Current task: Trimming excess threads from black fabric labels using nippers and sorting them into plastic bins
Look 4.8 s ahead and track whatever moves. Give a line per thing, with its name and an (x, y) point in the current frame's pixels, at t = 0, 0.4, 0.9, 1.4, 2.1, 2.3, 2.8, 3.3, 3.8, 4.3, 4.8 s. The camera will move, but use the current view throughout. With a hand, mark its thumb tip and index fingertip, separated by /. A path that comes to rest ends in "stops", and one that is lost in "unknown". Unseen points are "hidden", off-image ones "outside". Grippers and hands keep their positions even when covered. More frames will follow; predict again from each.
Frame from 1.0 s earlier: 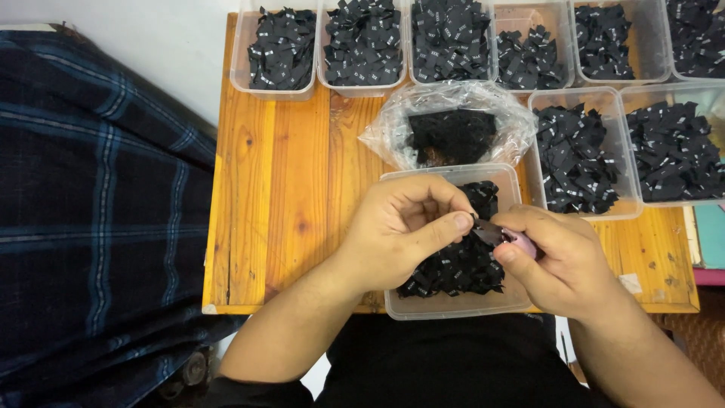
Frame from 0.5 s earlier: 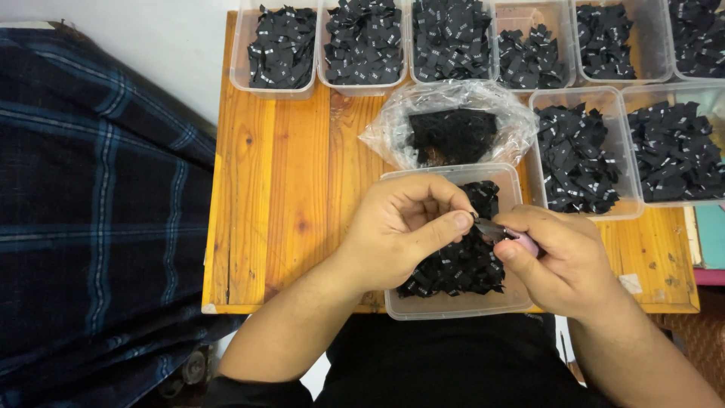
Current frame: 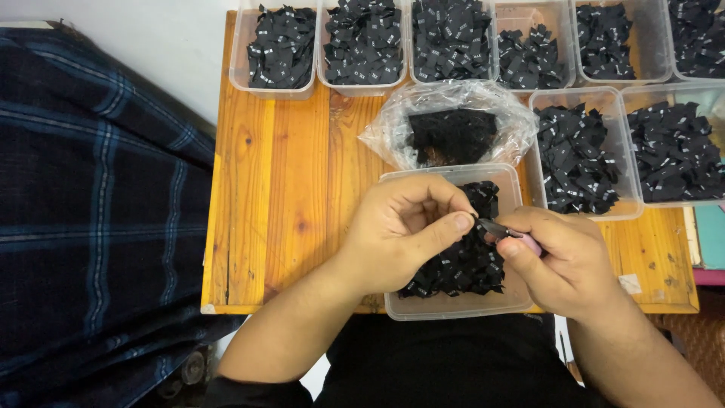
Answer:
pink-handled thread nippers: (509, 235) (508, 232) (510, 232) (509, 228) (507, 228) (508, 229) (507, 227) (506, 228) (505, 227) (506, 225) (498, 220)
small black fabric label: (475, 216) (475, 214) (477, 214) (476, 210) (471, 209) (472, 209) (470, 209) (469, 207) (466, 206) stops
left hand: (471, 220)/(469, 220) (469, 216)/(468, 216) (470, 216)/(471, 218) (470, 212)/(472, 216) (465, 210)/(466, 213) (466, 210)/(466, 214) (465, 208)/(465, 212) (462, 206)/(464, 209) (459, 206)/(462, 208) (453, 199)/(455, 200) (458, 203)/(459, 204)
right hand: (504, 244)/(493, 231) (504, 241)/(495, 229) (502, 239)/(492, 227) (504, 238)/(492, 225) (500, 236)/(486, 223) (502, 236)/(487, 225) (500, 236)/(486, 223) (499, 235)/(486, 225) (501, 236)/(485, 222) (500, 233)/(483, 223) (494, 231)/(482, 217)

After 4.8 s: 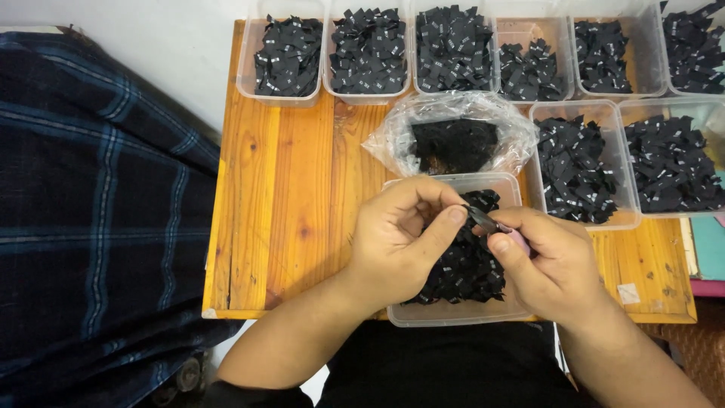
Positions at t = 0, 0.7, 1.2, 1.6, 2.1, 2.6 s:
pink-handled thread nippers: (500, 228) (500, 226) (499, 227) (498, 224) (496, 218) (489, 186)
small black fabric label: (467, 209) (471, 212) (470, 212) (470, 208) (471, 205) (462, 171)
left hand: (461, 210)/(463, 211) (467, 215)/(467, 215) (466, 214)/(466, 214) (465, 209)/(465, 212) (466, 205)/(467, 208) (460, 175)/(461, 174)
right hand: (496, 238)/(484, 224) (495, 237)/(485, 223) (494, 236)/(484, 225) (493, 230)/(484, 223) (491, 222)/(485, 216) (487, 193)/(479, 190)

